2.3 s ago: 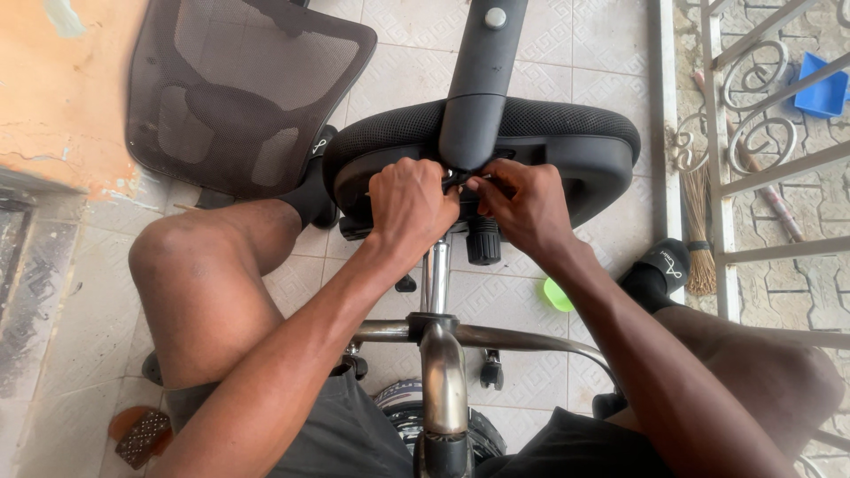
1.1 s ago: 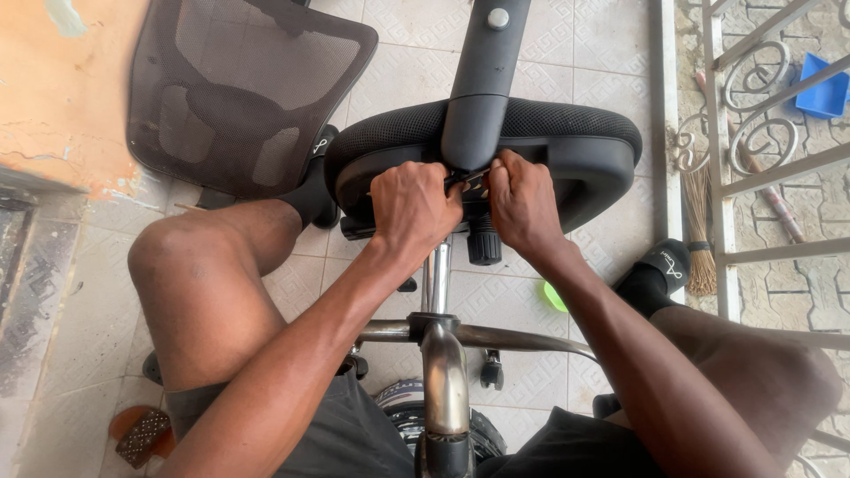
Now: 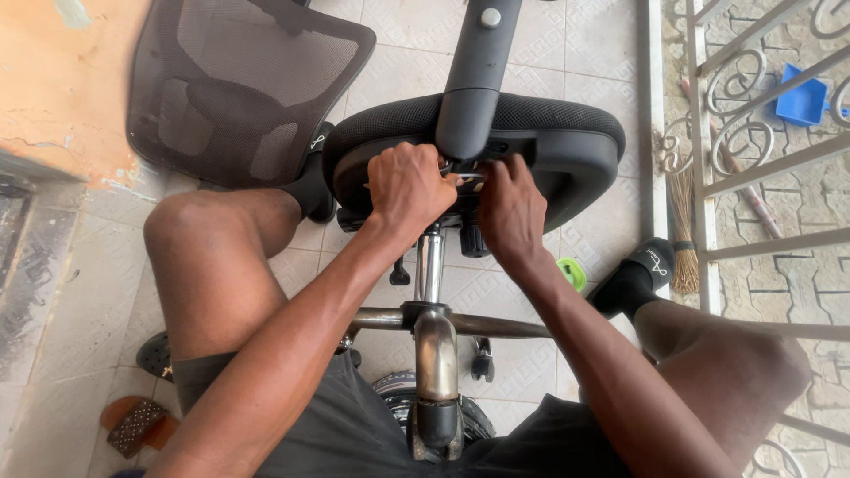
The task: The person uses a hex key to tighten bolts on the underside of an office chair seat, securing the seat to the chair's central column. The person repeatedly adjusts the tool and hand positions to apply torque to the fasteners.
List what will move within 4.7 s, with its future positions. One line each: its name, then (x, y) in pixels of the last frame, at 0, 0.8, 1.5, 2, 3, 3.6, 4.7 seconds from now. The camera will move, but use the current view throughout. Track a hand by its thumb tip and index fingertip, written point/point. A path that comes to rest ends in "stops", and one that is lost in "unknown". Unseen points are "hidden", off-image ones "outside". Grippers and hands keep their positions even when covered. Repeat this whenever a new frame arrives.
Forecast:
black hex key: (466, 175) (446, 179) (434, 198) stops
left hand: (460, 178)/(429, 178) (414, 145)/(407, 134) (432, 137)/(434, 118) (439, 137)/(438, 122) (444, 137)/(439, 118) (444, 133)/(442, 124) (445, 134)/(441, 113)
right hand: (490, 181)/(489, 167) (456, 201)/(459, 180) (435, 224)/(446, 183) (445, 211)/(443, 182) (445, 186)/(432, 184) (450, 215)/(440, 183) (443, 183)/(436, 188)

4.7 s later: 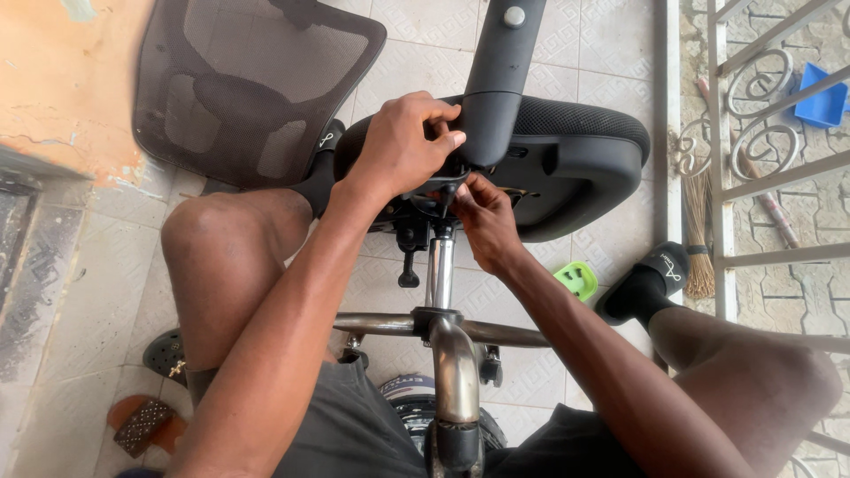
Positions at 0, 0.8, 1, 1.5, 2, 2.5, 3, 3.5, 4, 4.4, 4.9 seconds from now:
black hex key: (446, 202) (473, 186) (471, 180) (473, 172) (473, 171) (480, 169) (483, 165) (481, 167) (479, 170) (480, 178) (460, 175)
left hand: (459, 137)/(455, 115) (459, 187)/(443, 169) (434, 183)/(450, 171) (452, 204)/(454, 172) (454, 204)/(452, 177) (458, 202)/(448, 175) (457, 189)/(439, 183) (462, 183)/(438, 183) (463, 183)/(439, 176) (455, 187)/(438, 180) (458, 192)/(439, 179)
right hand: (455, 186)/(447, 192) (483, 198)/(480, 194) (488, 190)/(482, 190) (481, 173)/(479, 166) (483, 179)/(478, 171) (476, 173)/(490, 172) (471, 166)/(496, 162) (471, 170)/(500, 168) (478, 168)/(502, 165) (475, 169)/(503, 175) (473, 176)/(477, 182)

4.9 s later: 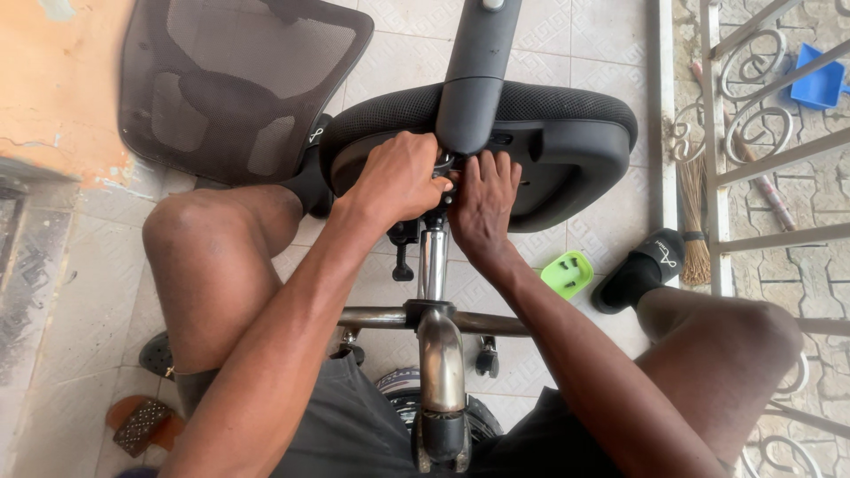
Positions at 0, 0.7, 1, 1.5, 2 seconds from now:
left hand: (445, 187)/(427, 174) (441, 187)/(420, 182) (434, 185)/(421, 185) stops
right hand: (460, 170)/(465, 176) (445, 181)/(447, 186) (441, 178)/(439, 187) (435, 203)/(444, 177) (429, 208)/(432, 182)

